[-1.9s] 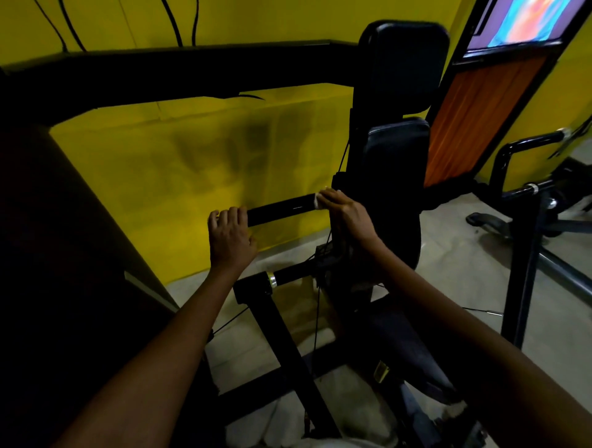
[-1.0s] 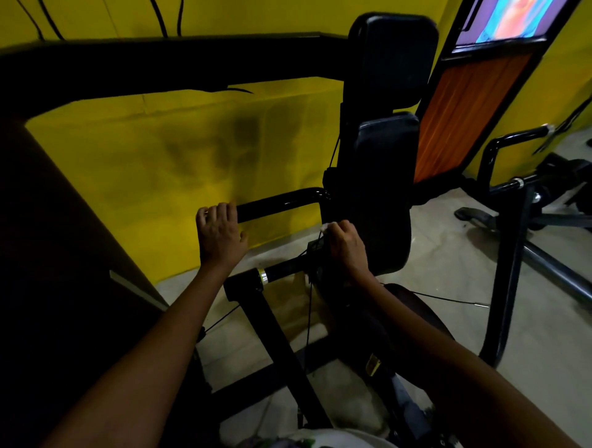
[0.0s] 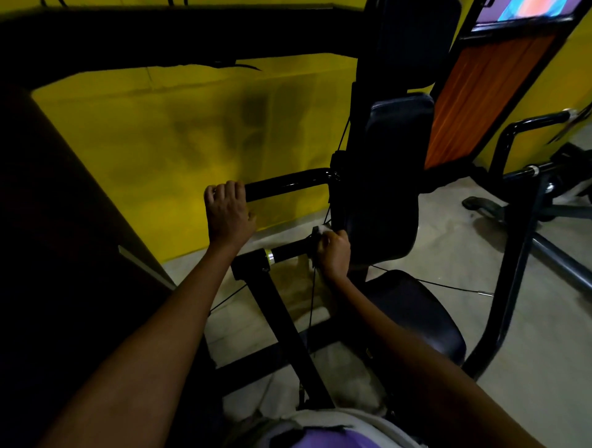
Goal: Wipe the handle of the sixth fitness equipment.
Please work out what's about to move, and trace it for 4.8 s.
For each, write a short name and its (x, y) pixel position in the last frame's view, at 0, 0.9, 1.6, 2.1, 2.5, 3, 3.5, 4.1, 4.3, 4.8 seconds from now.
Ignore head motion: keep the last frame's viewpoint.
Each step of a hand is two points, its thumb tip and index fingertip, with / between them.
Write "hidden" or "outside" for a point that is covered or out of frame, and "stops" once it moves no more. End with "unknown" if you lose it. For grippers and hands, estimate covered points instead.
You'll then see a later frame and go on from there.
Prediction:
small white wipe: (322, 231) (286, 243) (306, 240) (313, 236) (271, 252) (281, 257) (290, 261) (281, 269) (310, 258) (323, 255)
right hand: (325, 237)/(321, 236) (291, 244)/(291, 240) (309, 245)/(306, 237) (311, 249)/(310, 238) (279, 259)/(278, 250) (272, 251)/(271, 259) (291, 268)/(287, 266) (287, 271)/(284, 266) (308, 263)/(310, 256) (322, 259)/(320, 253)

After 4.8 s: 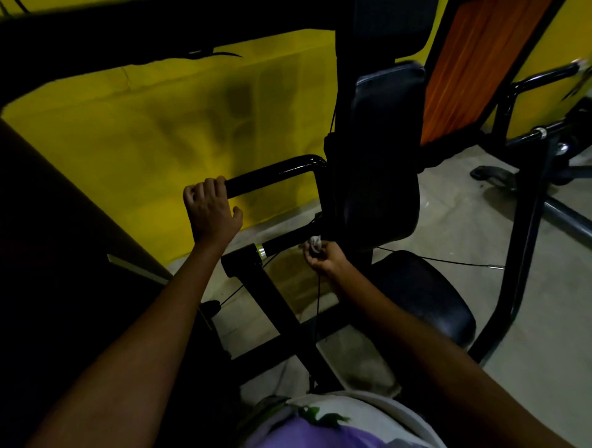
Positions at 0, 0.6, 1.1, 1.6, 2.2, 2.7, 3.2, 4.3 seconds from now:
small white wipe: (315, 244) (330, 235) (330, 167) (316, 169) (315, 183) (319, 201) (323, 219) (326, 190)
left hand: (232, 209)/(217, 185) (233, 211)/(217, 186) (233, 209)/(217, 186) (233, 207)/(217, 184) (233, 209)/(217, 185) (233, 210)/(217, 185) (233, 211)/(216, 188) (275, 203)/(255, 169)
right hand: (315, 248)/(312, 241) (334, 232)/(331, 227) (333, 184)/(332, 173) (315, 178)/(317, 171) (319, 193)/(313, 180) (321, 227)/(316, 211) (320, 232)/(316, 217) (329, 204)/(324, 192)

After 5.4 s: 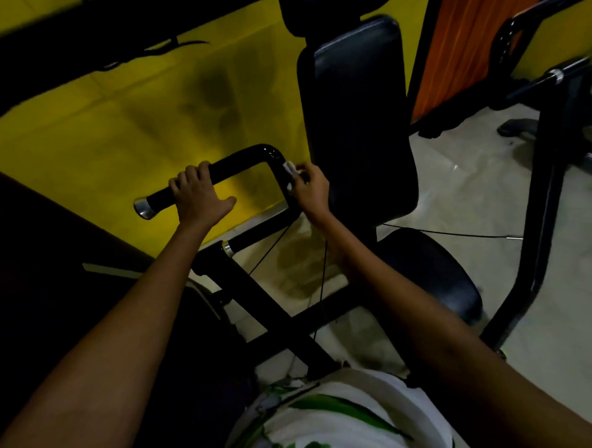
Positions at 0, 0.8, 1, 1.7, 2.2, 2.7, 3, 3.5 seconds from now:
small white wipe: (291, 171) (266, 148) (292, 201) (291, 162) (295, 171) (308, 202) (303, 218) (278, 146)
left hand: (233, 197)/(203, 167) (234, 194)/(205, 168) (237, 194)/(205, 170) (239, 196)/(204, 166) (237, 201)/(202, 160) (232, 254)/(210, 212) (237, 264)/(214, 237) (238, 263)/(213, 240)
right hand: (296, 175)/(295, 171) (274, 164)/(265, 154) (299, 209)/(288, 202) (293, 165)/(290, 154) (301, 178)/(298, 167) (304, 213)/(302, 209) (310, 221)/(300, 222) (277, 153)/(275, 155)

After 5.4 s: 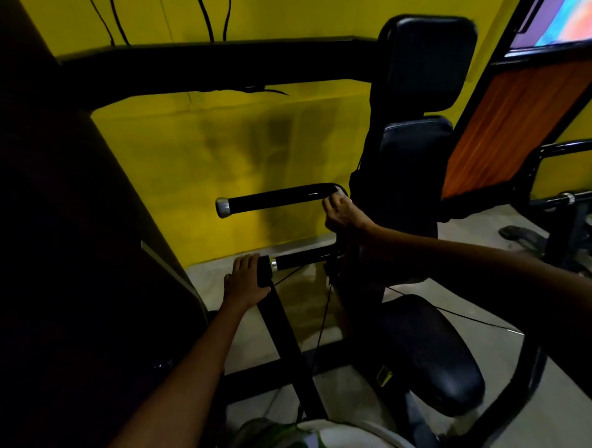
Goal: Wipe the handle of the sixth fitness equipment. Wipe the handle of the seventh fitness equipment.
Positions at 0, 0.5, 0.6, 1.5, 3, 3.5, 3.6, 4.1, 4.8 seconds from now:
left hand: (269, 285)/(255, 250) (269, 288)/(254, 253) (267, 290)/(253, 252) (277, 301)/(254, 259) outside unknown

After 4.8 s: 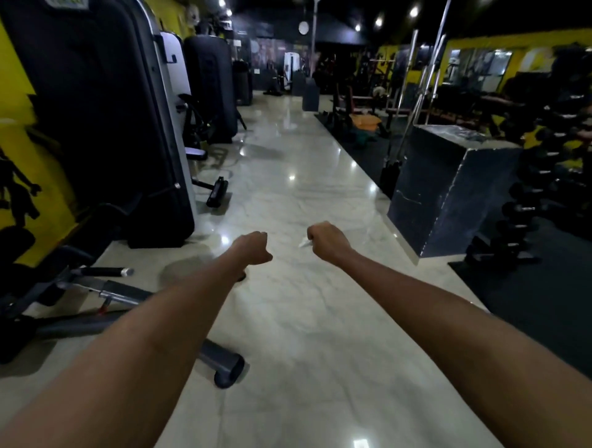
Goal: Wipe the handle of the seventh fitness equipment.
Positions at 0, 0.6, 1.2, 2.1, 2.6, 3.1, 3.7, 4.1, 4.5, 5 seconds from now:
small white wipe: (305, 242) (299, 124) (282, 96) (256, 83) (244, 84) (230, 83) (223, 95) (218, 107) (213, 114) (207, 118)
left hand: (268, 254)/(261, 238) (282, 142)/(272, 133) (271, 111)/(264, 104) (246, 95)/(241, 89) (237, 89)/(231, 84) (222, 88)/(217, 85) (217, 102)/(212, 100) (214, 114)/(208, 114) (210, 119)/(203, 120) (210, 124)/(204, 124)
right hand: (319, 239)/(315, 238) (305, 119)/(302, 118) (287, 94)/(284, 94) (260, 81)/(258, 83) (248, 82)/(246, 83) (233, 81)/(231, 82) (225, 95)/(225, 96) (220, 106)/(219, 107) (214, 115)/(215, 112) (209, 117)/(207, 118)

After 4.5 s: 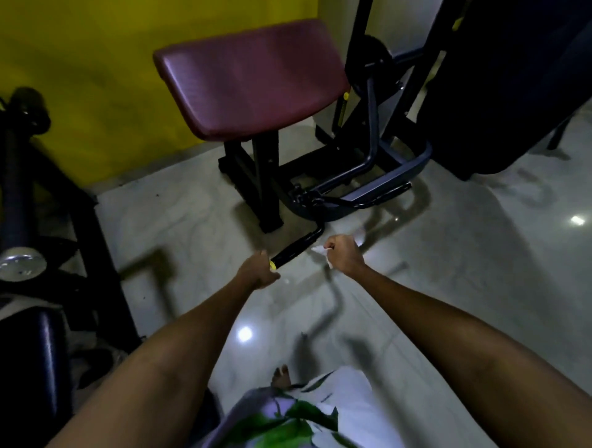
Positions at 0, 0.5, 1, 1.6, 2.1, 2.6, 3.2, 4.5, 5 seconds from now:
small white wipe: (322, 251) (305, 232) (300, 243) (300, 245) (308, 243) (300, 243) (303, 248) (294, 254) (309, 228)
left hand: (279, 271)/(262, 249) (279, 273)/(266, 255) (279, 268)/(264, 255) (281, 265)/(264, 251) (268, 261)/(264, 252) (268, 262)/(267, 253) (283, 271)/(266, 255) (280, 275)/(263, 256) (313, 257)/(297, 234)
right hand: (323, 251)/(327, 255) (316, 230)/(306, 230) (310, 244)/(304, 244) (306, 248)/(298, 242) (314, 239)/(304, 234) (303, 241)/(295, 241) (309, 242)/(298, 239) (310, 246)/(291, 243) (322, 231)/(306, 224)

